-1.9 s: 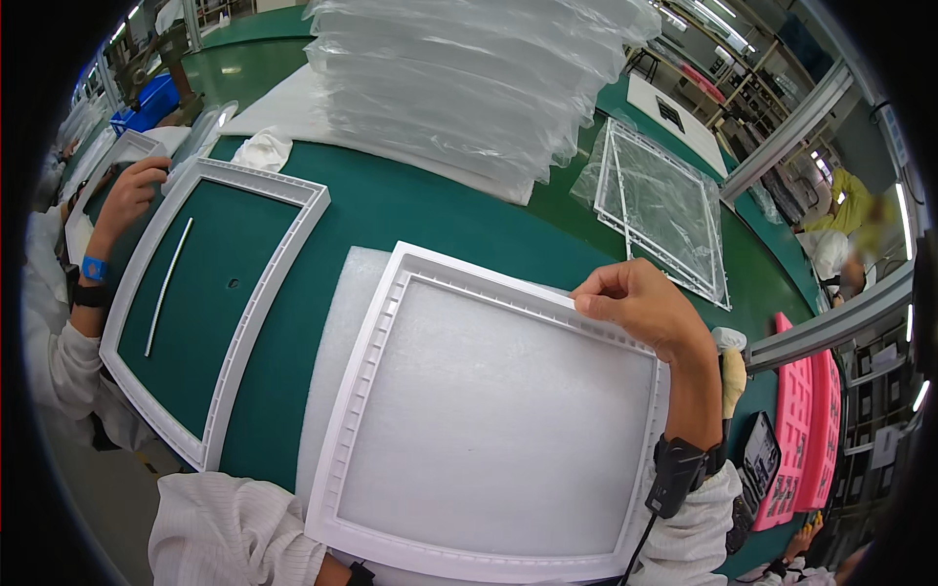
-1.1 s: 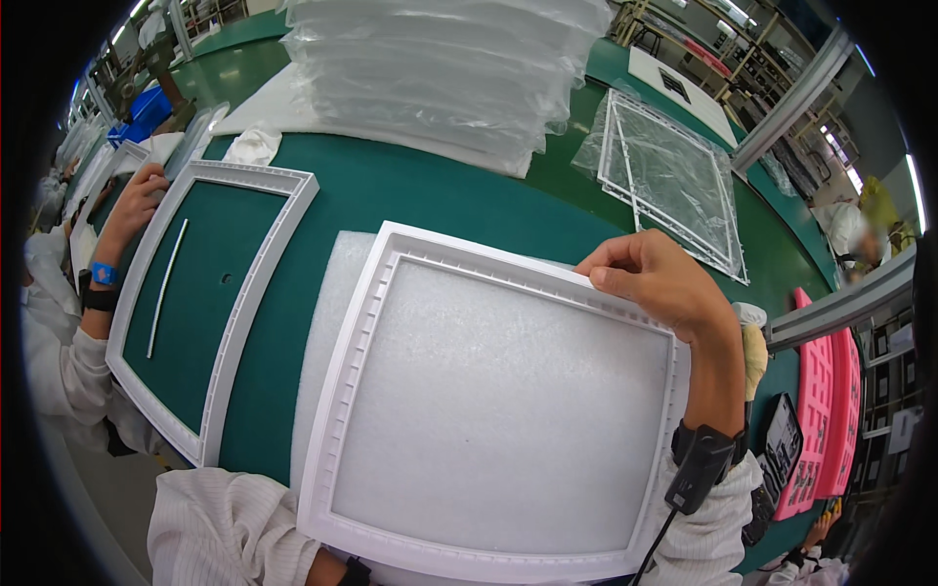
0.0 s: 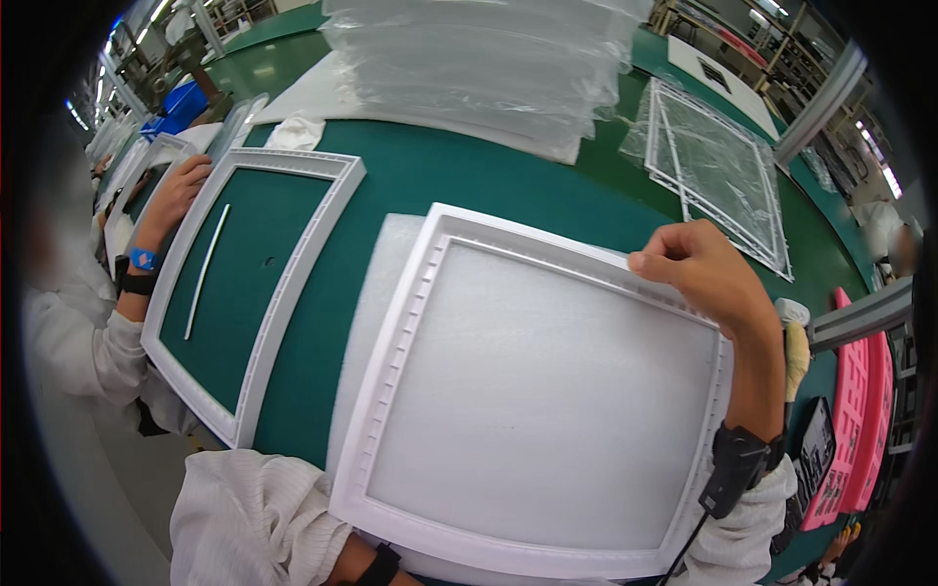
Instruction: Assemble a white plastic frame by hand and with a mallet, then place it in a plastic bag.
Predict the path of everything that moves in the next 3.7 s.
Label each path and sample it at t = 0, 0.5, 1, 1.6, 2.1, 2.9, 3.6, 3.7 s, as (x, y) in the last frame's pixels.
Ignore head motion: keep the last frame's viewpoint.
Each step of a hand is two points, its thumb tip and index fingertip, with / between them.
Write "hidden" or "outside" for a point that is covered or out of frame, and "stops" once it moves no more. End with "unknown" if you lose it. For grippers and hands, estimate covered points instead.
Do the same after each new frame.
white plastic frame: (535, 393) (545, 393) (547, 387) (552, 379) (552, 379) (560, 367) (583, 362) (576, 364)
left hand: (213, 251)/(219, 241) (122, 307)/(126, 295) (134, 264)/(139, 251) (211, 183)/(218, 170) (212, 187)/(222, 173) (409, 321)/(458, 289) (395, 55)/(387, 59) (376, 28)/(375, 22)
right hand: (632, 262)/(660, 282) (621, 245)/(673, 270) (627, 250)/(664, 274) (793, 325)/(802, 320) (792, 370)/(809, 371) (715, 367)/(734, 372) (734, 390)/(738, 366) (724, 409)/(738, 386)

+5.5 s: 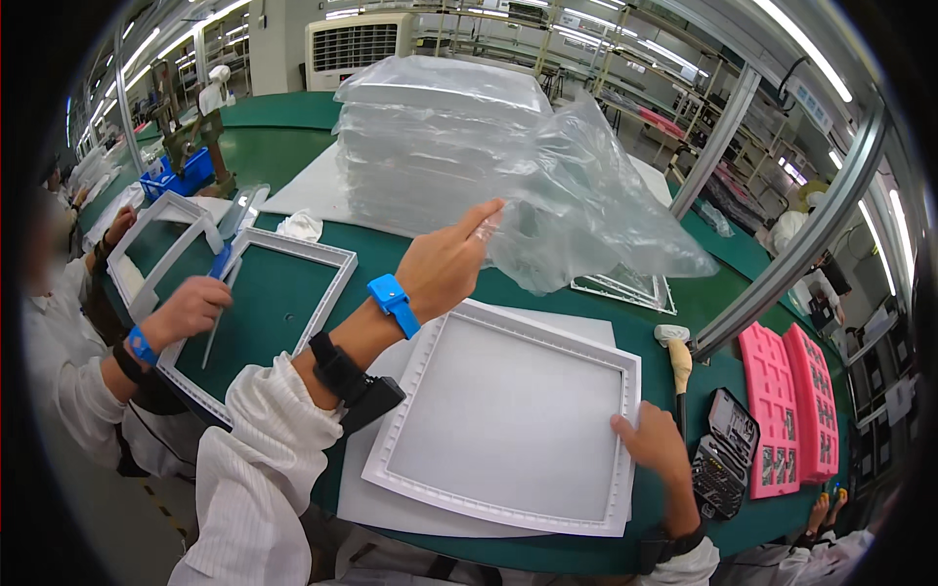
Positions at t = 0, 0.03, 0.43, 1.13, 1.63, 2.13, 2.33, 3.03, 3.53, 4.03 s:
white plastic frame: (509, 415) (509, 418) (546, 436) (559, 486) (530, 483) (528, 492) (520, 484) (613, 400) (668, 356) (632, 373)
clear plastic bag: (586, 205) (587, 210) (586, 239) (468, 250) (536, 293) (566, 291) (591, 308) (641, 242) (662, 200) (549, 217)
left hand: (465, 252)/(492, 210) (469, 254)/(497, 212) (476, 230)/(526, 167) (409, 266)/(430, 246) (485, 276)/(480, 247) (449, 282)/(529, 236) (468, 311)/(573, 279) (473, 468)/(563, 453) (629, 434)/(677, 322) (689, 185)/(686, 167)
right hand: (617, 421)/(641, 421) (617, 422)/(640, 424) (672, 433)/(671, 429) (685, 488)/(680, 475) (668, 518)/(661, 504) (667, 523)/(656, 512) (662, 526)/(652, 514) (702, 507)/(703, 490) (708, 512)/(723, 492) (640, 531)/(682, 515)

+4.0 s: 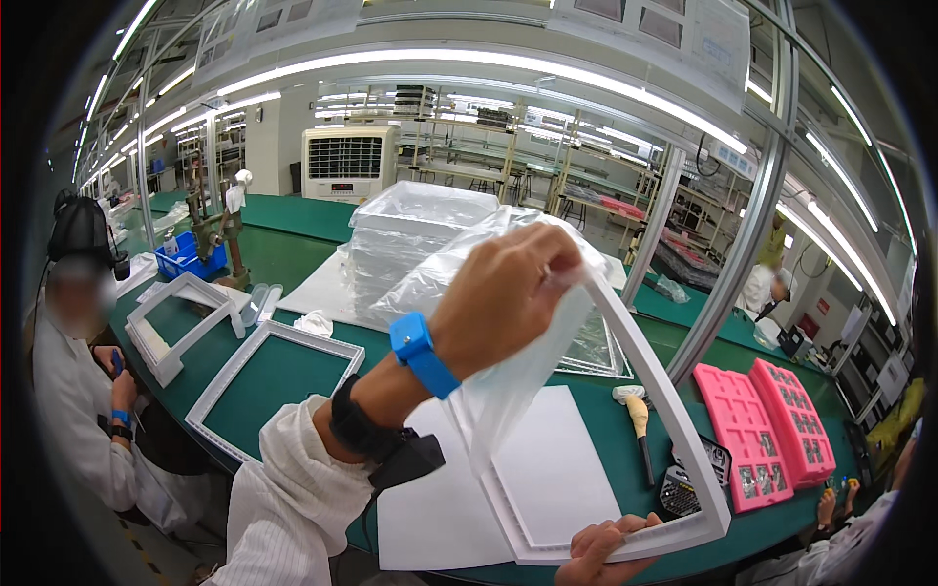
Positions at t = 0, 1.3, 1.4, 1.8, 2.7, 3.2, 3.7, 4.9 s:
white plastic frame: (586, 418) (657, 393) (666, 393) (631, 404) (639, 400) (577, 416) (577, 413) (570, 408)
clear plastic bag: (498, 308) (657, 331) (668, 335) (629, 351) (629, 321) (550, 396) (499, 319) (502, 330)
left hand: (579, 277)/(576, 266) (572, 517)/(562, 493) (567, 516)/(563, 488) (462, 268)/(525, 278) (401, 278)/(390, 282) (522, 360)/(501, 183) (635, 377)/(607, 329) (666, 343)/(655, 343)
right hand: (608, 527)/(643, 512) (692, 494)/(681, 490) (698, 494)/(687, 488) (678, 491)/(673, 482) (686, 493)/(681, 487) (682, 490)/(686, 480) (615, 506)/(649, 489) (619, 525)/(624, 514)

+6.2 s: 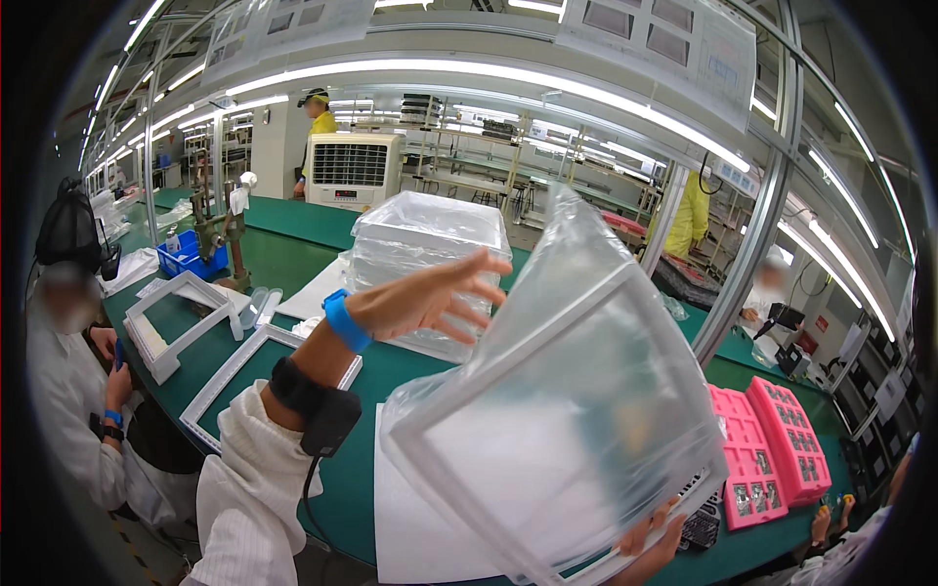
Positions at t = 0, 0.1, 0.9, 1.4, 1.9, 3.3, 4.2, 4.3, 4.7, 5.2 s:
white plastic frame: (564, 432) (570, 426) (592, 378) (634, 376) (664, 368) (418, 248) (403, 242) (404, 243) (430, 185) (441, 188)
clear plastic bag: (564, 388) (577, 385) (596, 364) (633, 373) (667, 370) (418, 248) (409, 243) (411, 243) (430, 185) (441, 188)
left hand: (485, 248)/(507, 271) (515, 326)/(515, 318) (666, 499)/(675, 485) (611, 552)/(631, 522) (582, 497)/(567, 485) (327, 322)/(332, 343) (298, 321)/(303, 339) (300, 316)/(304, 335) (333, 203)/(331, 224) (374, 178)/(371, 192)
right hand: (681, 517)/(667, 500) (684, 515)/(674, 497) (656, 499)/(644, 480) (675, 483)/(663, 470) (717, 506)/(708, 479) (563, 314)/(567, 307) (548, 304)/(548, 306) (567, 308)/(565, 308) (524, 245)/(546, 202) (518, 218)/(523, 205)

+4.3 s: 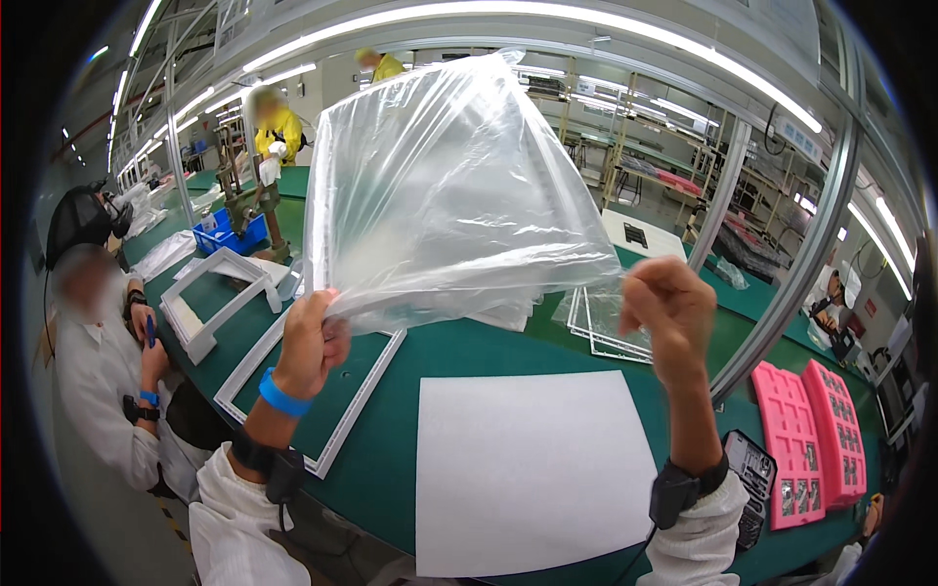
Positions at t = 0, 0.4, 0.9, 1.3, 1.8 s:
white plastic frame: (443, 198) (469, 131) (484, 138) (484, 150) (483, 168)
clear plastic bag: (451, 198) (469, 131) (484, 138) (484, 150) (483, 168)
left hand: (328, 286)/(334, 306) (360, 161)/(360, 182) (408, 132)/(406, 147) (416, 146)/(414, 162) (416, 153)/(393, 172)
right hand: (634, 273)/(632, 273) (582, 197)/(604, 149) (573, 169)/(577, 154) (563, 187)/(568, 175) (562, 191)/(565, 179)

